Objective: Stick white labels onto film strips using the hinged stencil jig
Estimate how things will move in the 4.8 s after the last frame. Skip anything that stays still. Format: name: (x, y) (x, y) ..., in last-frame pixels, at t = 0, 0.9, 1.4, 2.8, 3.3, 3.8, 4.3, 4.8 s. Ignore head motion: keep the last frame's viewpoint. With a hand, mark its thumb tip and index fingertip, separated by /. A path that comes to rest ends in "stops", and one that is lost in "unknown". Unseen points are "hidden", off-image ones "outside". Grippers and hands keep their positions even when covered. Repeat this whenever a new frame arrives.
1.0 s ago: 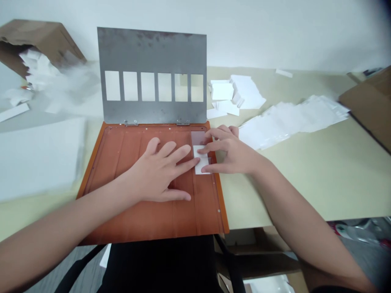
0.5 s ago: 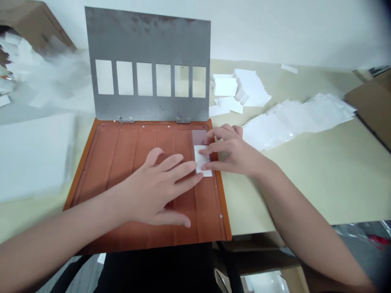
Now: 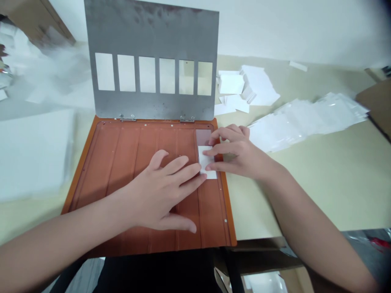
left hand: (198, 228)/(204, 176) (202, 229)/(203, 177) (202, 230)/(203, 178) (205, 235)/(201, 181) (206, 239)/(201, 180) (205, 238)/(201, 179) (200, 235)/(204, 178) (198, 235)/(201, 178)
right hand: (205, 166)/(207, 160) (207, 153)/(201, 138) (214, 151)/(204, 142) (214, 158)/(212, 164) (213, 157)/(211, 165) (214, 159)/(210, 167) (218, 162)/(215, 174) (213, 154)/(211, 148)

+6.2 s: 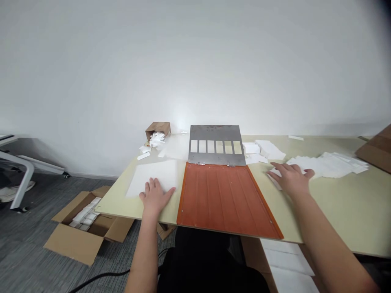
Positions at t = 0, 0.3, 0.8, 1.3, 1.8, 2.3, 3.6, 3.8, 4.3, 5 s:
clear plastic backing sheet: (153, 177) (152, 178) (199, 163) (216, 179) (210, 187) (210, 184) (224, 177) (229, 177) (231, 177) (232, 172)
frosted film strip: hidden hidden (200, 161) (226, 172) (230, 178) (223, 176) (241, 176) (245, 176) (245, 175) (245, 172)
left hand: (172, 185)/(158, 178) (168, 184)/(163, 178) (203, 183)/(197, 171) (211, 204)/(219, 205) (228, 210)/(224, 203) (231, 215)/(228, 211) (243, 213)/(244, 213) (245, 213)/(246, 213) (247, 208)/(244, 206) (246, 201)/(242, 198)
right hand: (271, 170)/(271, 167) (269, 173)/(265, 171) (211, 201)/(212, 184) (233, 198)/(236, 192) (232, 214)/(232, 207) (234, 219)/(232, 211) (244, 219)/(241, 214) (247, 218)/(243, 215) (248, 211)/(247, 211) (256, 203)/(252, 206)

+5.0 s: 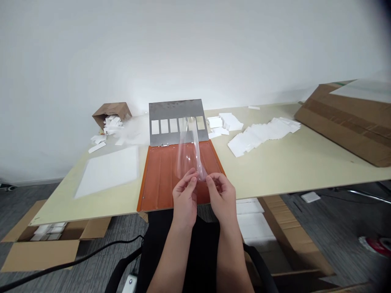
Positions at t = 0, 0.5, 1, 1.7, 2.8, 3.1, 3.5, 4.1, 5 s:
clear plastic backing sheet: (189, 151) (185, 156) (186, 193) (188, 208) (121, 126) (127, 134) (133, 130) stops
frosted film strip: (198, 149) (204, 155) (214, 164) (213, 168) (212, 165) stops
left hand: (197, 178)/(196, 176) (191, 175)/(190, 177) (215, 212)/(216, 214) (208, 228)/(206, 233) (97, 136)/(97, 146) (121, 137)/(118, 138) (127, 136)/(121, 132) (135, 154)/(124, 145) (131, 177)/(122, 169)
right hand: (208, 177)/(206, 180) (217, 165)/(215, 169) (214, 150)/(212, 150) (208, 148)/(210, 146) (207, 145)/(207, 147) (209, 147)/(206, 149) (206, 150)/(205, 151) stops

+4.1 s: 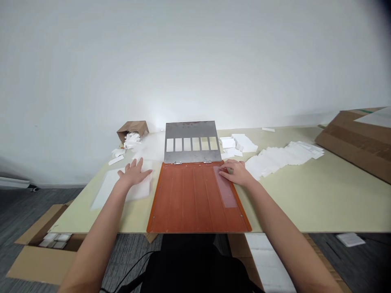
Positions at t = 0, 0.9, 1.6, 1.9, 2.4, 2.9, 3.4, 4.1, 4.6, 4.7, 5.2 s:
clear sheet of frosted film strips: (122, 186) (122, 186) (131, 179) (148, 186) (142, 186) (137, 189) (130, 195) (124, 197) (122, 200) (123, 200) (136, 193)
left hand: (150, 169)/(141, 159) (145, 192)/(137, 183) (123, 195)/(133, 187) (135, 205)/(150, 195) (145, 211)/(146, 211) (153, 214)/(152, 210) (155, 214)/(155, 210) (162, 214)/(162, 210) (162, 213)/(164, 210) (162, 213)/(164, 211) (159, 210)/(161, 203)
right hand: (221, 171)/(220, 171) (221, 171)/(220, 170) (198, 190)/(195, 187) (144, 217)/(144, 198) (153, 218)/(152, 203) (156, 220)/(154, 212) (161, 218)/(157, 215) (166, 218)/(161, 216) (166, 218)/(165, 216) (167, 217)/(164, 216) (172, 213)/(169, 214)

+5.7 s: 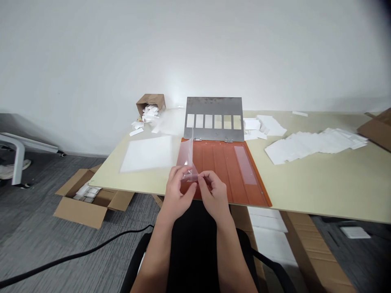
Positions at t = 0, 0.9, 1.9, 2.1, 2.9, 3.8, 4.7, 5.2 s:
clear sheet of frosted film strips: (179, 157) (186, 158) (200, 165) (203, 164) (209, 164) stops
frosted film strip: (190, 157) (200, 163) (226, 162) (231, 163) (238, 165) (239, 166) (237, 165) (236, 163)
left hand: (193, 182)/(194, 169) (194, 182)/(193, 164) (208, 173)/(206, 164) (211, 173)/(210, 164) (216, 172)/(216, 164) (213, 171)/(212, 162) (210, 171)/(204, 162) (209, 173)/(201, 164)
right hand: (200, 177)/(198, 180) (211, 177)/(208, 179) (238, 182)/(235, 182) (244, 184)/(241, 184) (248, 188)/(246, 188) (250, 189)/(246, 190) (240, 184)/(237, 181) (235, 181)/(236, 178)

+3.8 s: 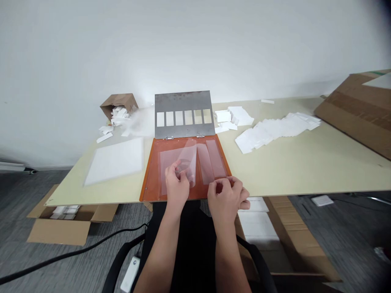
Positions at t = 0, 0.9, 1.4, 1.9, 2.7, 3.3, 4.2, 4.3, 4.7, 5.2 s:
clear sheet of frosted film strips: (178, 164) (175, 163) (173, 163) (171, 163) (167, 164) (166, 163) (165, 164) (165, 164) (165, 164) (166, 167)
frosted film strip: hidden (185, 162) (183, 162) (181, 162) (181, 161) (179, 160) (178, 167) (179, 167) (180, 168) (183, 168)
left hand: (183, 171)/(181, 162) (175, 173)/(171, 164) (173, 175)/(168, 166) (173, 177)/(166, 168) (182, 184)/(176, 178) (181, 185)/(175, 177) (180, 188)/(163, 169) (179, 188)/(162, 168) (179, 188)/(160, 169) (175, 179)/(157, 168)
right hand: (217, 184)/(215, 185) (209, 181)/(207, 178) (204, 178)/(206, 174) (201, 178)/(205, 174) (184, 190)/(184, 187) (186, 187)/(186, 191) (189, 180)/(187, 183) (189, 180)/(187, 183) (191, 179)/(190, 180) (194, 182)/(190, 179)

